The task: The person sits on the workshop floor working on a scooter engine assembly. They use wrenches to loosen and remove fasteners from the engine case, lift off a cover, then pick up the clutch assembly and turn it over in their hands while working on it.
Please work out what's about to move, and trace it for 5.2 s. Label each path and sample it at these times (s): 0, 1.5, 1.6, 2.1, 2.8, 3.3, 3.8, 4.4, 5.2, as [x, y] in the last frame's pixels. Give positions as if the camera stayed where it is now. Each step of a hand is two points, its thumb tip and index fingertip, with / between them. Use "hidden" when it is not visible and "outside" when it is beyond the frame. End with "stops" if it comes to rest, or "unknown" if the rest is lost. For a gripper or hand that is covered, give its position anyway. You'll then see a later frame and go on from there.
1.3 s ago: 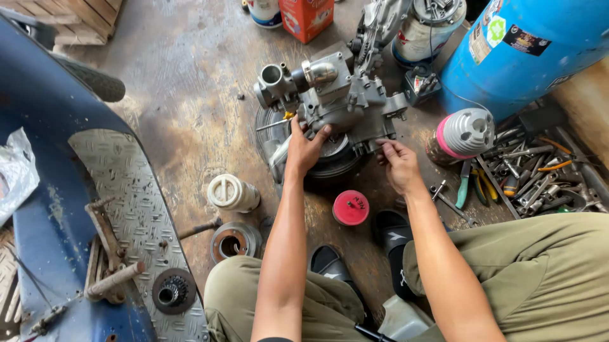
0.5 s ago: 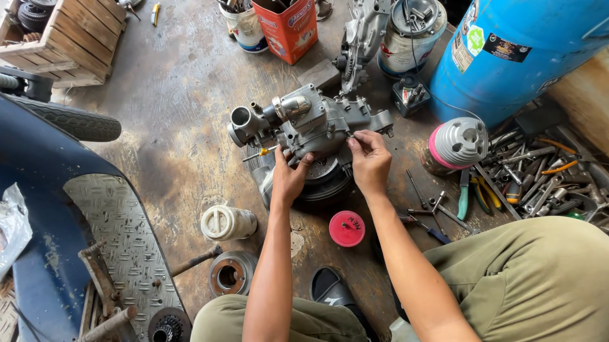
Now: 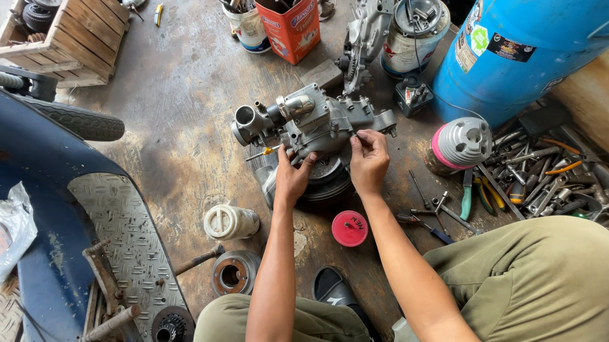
left hand: [312, 152]/[286, 142] [311, 153]/[285, 142] [311, 154]/[286, 142] [312, 153]/[286, 142] [311, 154]/[285, 143] [306, 143]/[286, 141] [293, 143]/[281, 143] [299, 140]/[297, 148] [301, 140]/[300, 148]

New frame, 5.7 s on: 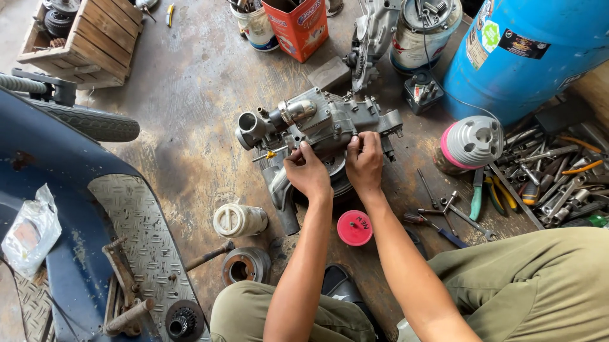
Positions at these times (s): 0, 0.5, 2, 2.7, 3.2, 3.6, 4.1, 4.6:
left hand: [301, 144]/[301, 151] [304, 143]/[303, 152] [329, 131]/[309, 150] [333, 140]/[307, 158] [330, 178]/[331, 184] [336, 177]/[334, 181] [330, 165]/[333, 168] [321, 151]/[308, 158]
right hand: [355, 137]/[357, 140] [357, 136]/[359, 137] [353, 141]/[358, 140] [360, 156]/[363, 152] [348, 209]/[349, 194] [353, 215]/[351, 208] [369, 162]/[372, 154] [363, 137]/[368, 135]

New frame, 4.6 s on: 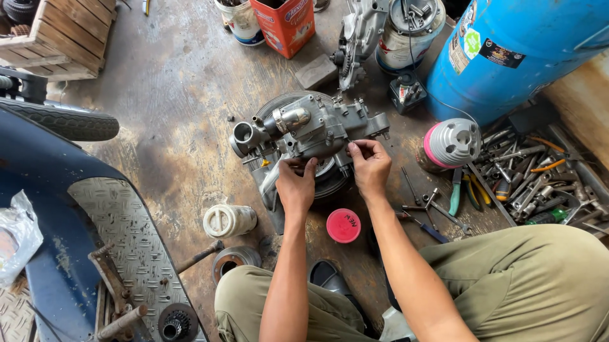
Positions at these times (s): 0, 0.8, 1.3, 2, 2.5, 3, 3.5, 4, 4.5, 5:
left hand: [311, 158]/[299, 164] [308, 159]/[288, 157] [307, 159]/[288, 156] [306, 158]/[288, 155] [308, 158]/[289, 155] [308, 158]/[290, 155] [308, 157]/[290, 155] [308, 157]/[290, 155] [308, 162]/[292, 165] [293, 166]/[295, 163]
right hand: [351, 144]/[355, 142] [345, 145]/[349, 143] [344, 144]/[345, 144] [344, 143]/[345, 148] [346, 141]/[343, 150] [347, 139]/[345, 146] [344, 141]/[347, 144] [345, 141]/[344, 146] stops

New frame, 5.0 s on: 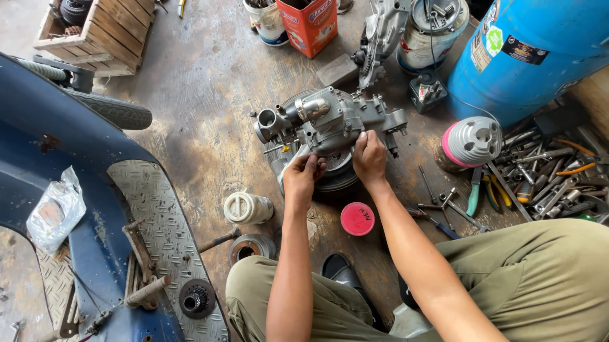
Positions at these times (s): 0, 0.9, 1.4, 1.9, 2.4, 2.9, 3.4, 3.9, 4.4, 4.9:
Y-shaped three-way socket wrench: [443, 207] [443, 207] [443, 207] [443, 207] [443, 207] [443, 207] [443, 207] [443, 207] [444, 207] [432, 170]
left hand: [312, 157]/[314, 154] [318, 153]/[315, 151] [285, 147]/[288, 142] [292, 150]/[291, 130] [294, 151]/[296, 132] [294, 153]/[296, 136] [291, 154]/[297, 144] [314, 153]/[315, 154] [393, 170]/[393, 172] [393, 184]/[391, 174]
right hand: [363, 133]/[362, 141] [323, 156]/[325, 155] [315, 154]/[318, 155] [322, 150]/[318, 155] [327, 147]/[313, 154] [327, 145]/[311, 152] [327, 150]/[311, 154] [395, 160]/[391, 164] [445, 212]/[450, 206] [429, 173]/[434, 172]

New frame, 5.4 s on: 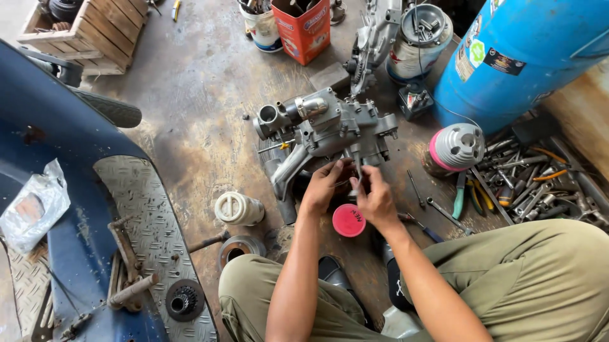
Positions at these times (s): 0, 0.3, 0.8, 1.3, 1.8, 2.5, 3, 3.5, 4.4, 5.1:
Y-shaped three-way socket wrench: [360, 177] [340, 175] [339, 176] [335, 173] [321, 175] stops
left hand: [342, 162]/[349, 159] [324, 159]/[326, 157] [327, 160]/[328, 156] [297, 160]/[305, 158] [317, 162]/[319, 160] [323, 158]/[321, 162] stops
right hand: [350, 178]/[357, 169] [333, 170]/[326, 186] [345, 174]/[334, 178] [333, 180]/[327, 175] [316, 171]/[317, 175] [326, 179]/[320, 181] [314, 181]/[326, 177] [316, 189]/[334, 179] [325, 187]/[330, 181] [329, 172]/[317, 188]

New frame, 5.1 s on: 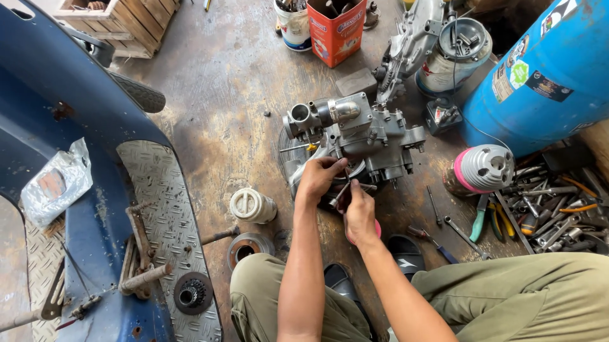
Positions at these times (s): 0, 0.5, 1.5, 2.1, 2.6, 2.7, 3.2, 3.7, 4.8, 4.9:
Y-shaped three-way socket wrench: [349, 182] [347, 182] [349, 184] [407, 186] [352, 189] stops
left hand: [347, 162]/[343, 163] [347, 160]/[342, 162] [349, 164]/[341, 167] [343, 174]/[341, 175] [337, 167]/[339, 166] [339, 169]/[340, 167] [350, 175]/[345, 174] [351, 176]/[345, 176] [349, 172]/[344, 171] [352, 175]/[349, 174]
right hand: [353, 178]/[340, 192] [350, 178]/[338, 193] [345, 195]/[351, 179] [401, 188]/[398, 184] [351, 191]/[347, 194] [349, 190]/[345, 192] [351, 185]/[340, 193] [341, 200]/[356, 189] [354, 188]/[343, 199] [353, 185]/[344, 194]

